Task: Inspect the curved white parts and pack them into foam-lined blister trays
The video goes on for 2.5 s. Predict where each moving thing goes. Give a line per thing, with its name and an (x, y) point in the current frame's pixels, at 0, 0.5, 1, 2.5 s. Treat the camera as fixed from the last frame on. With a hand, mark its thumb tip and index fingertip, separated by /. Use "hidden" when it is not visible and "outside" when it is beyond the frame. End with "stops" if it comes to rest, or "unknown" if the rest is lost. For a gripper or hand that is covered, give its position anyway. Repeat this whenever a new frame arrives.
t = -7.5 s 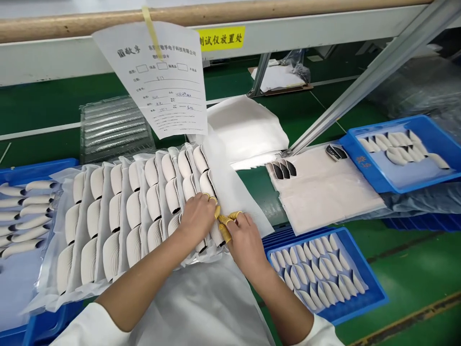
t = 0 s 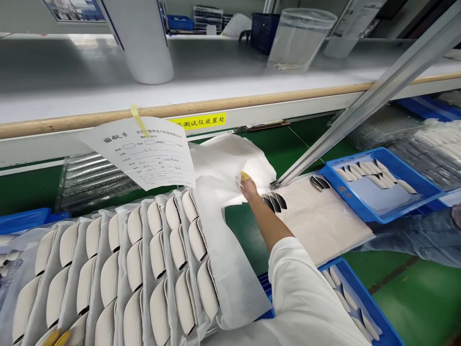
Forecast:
white foam sheet: (229, 165) (230, 166) (202, 208) (123, 287)
right hand: (232, 175)/(233, 173) (244, 160)/(243, 160) (217, 232)/(219, 225) (163, 232)/(166, 211)

